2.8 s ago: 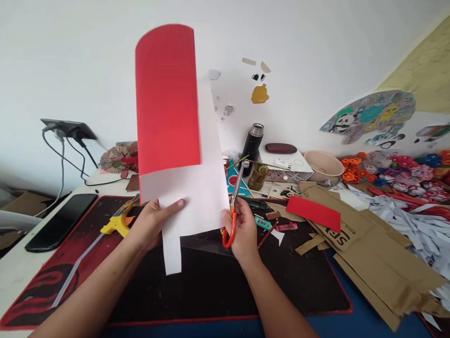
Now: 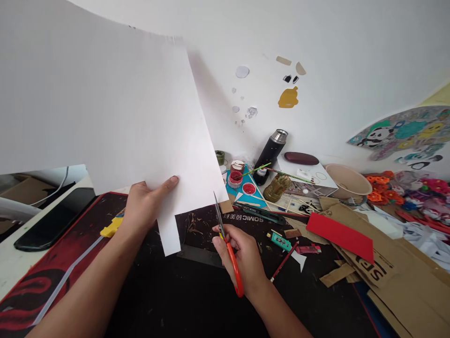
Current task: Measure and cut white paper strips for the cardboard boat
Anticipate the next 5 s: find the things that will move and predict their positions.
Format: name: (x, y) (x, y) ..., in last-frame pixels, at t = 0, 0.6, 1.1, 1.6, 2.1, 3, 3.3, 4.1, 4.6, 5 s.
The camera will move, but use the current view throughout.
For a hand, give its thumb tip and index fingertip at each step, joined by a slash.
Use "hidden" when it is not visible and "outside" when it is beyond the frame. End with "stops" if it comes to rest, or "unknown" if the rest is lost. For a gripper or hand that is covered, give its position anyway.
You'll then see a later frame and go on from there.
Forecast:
red and white corrugated paper sheet: (109, 111) (116, 113) (121, 113) (125, 115) (127, 116) (130, 118) stops

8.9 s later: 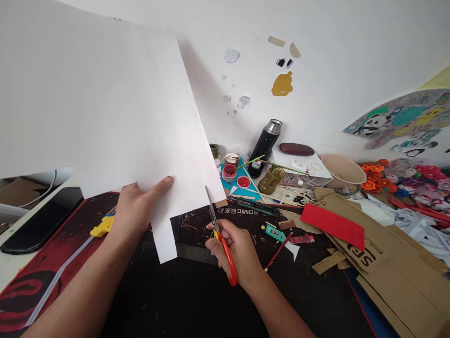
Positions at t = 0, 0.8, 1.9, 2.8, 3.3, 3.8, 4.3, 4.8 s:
red and white corrugated paper sheet: (102, 109) (107, 113) (122, 118) (116, 118) (117, 120) (118, 119) (127, 124) (129, 124)
left hand: (173, 179)/(166, 181) (176, 180)/(168, 183) (188, 189)/(179, 194) (183, 188)/(175, 192) (182, 188)/(175, 192) (183, 188)/(172, 193) (190, 193)/(181, 195) (192, 194)/(181, 203)
right hand: (200, 240)/(205, 231) (200, 241)/(204, 230) (207, 230)/(213, 235) (207, 230)/(213, 238) (208, 230)/(213, 238) (203, 238)/(207, 231) (208, 231)/(211, 231) (209, 229)/(215, 235)

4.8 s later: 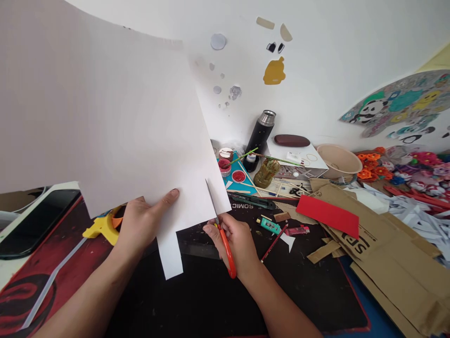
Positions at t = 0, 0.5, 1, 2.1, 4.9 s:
red and white corrugated paper sheet: (109, 120) (157, 127) (155, 127) (153, 123) hidden
scissors with red and yellow handles: (220, 227) (220, 227) (220, 227) (235, 220) (217, 228)
left hand: (183, 191)/(173, 201) (181, 189)/(172, 191) (180, 190)/(171, 188) (172, 188)/(167, 185) unknown
right hand: (202, 225)/(208, 231) (203, 224)/(209, 232) (204, 224)/(208, 231) (218, 210)/(221, 217) (203, 233)/(201, 234)

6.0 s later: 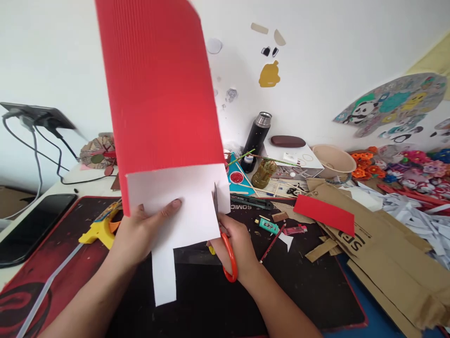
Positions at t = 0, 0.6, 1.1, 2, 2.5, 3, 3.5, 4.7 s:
red and white corrugated paper sheet: (167, 136) (164, 139) (154, 143) (147, 145) (144, 146) (146, 146) (139, 145) (139, 158)
scissors with red and yellow handles: (221, 233) (223, 233) (218, 234) (218, 238) (218, 240) (219, 241) (218, 247) (214, 259)
left hand: (182, 199)/(173, 199) (185, 203)/(177, 198) (176, 206)/(173, 203) (171, 211)/(170, 206) (171, 212)/(169, 207) (171, 212)/(169, 208) (168, 215)/(164, 212) (164, 218)/(161, 217)
right hand: (207, 229)/(204, 232) (212, 231)/(208, 229) (208, 231)/(207, 236) (206, 234)/(209, 243) (206, 235)/(205, 241) (206, 235)/(205, 242) (202, 242)/(201, 247) (195, 251)/(194, 244)

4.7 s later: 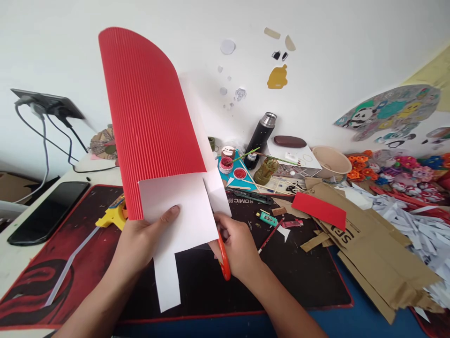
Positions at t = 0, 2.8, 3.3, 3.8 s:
red and white corrugated paper sheet: (156, 150) (95, 161) stops
scissors with red and yellow handles: (221, 244) (221, 262) (219, 259) (210, 248)
left hand: (179, 206)/(173, 205) (151, 208)/(134, 195) (146, 196)/(133, 189) (129, 194)/(132, 196)
right hand: (204, 236)/(203, 230) (193, 250)/(194, 243) (186, 273)/(195, 248) (189, 298)/(192, 238)

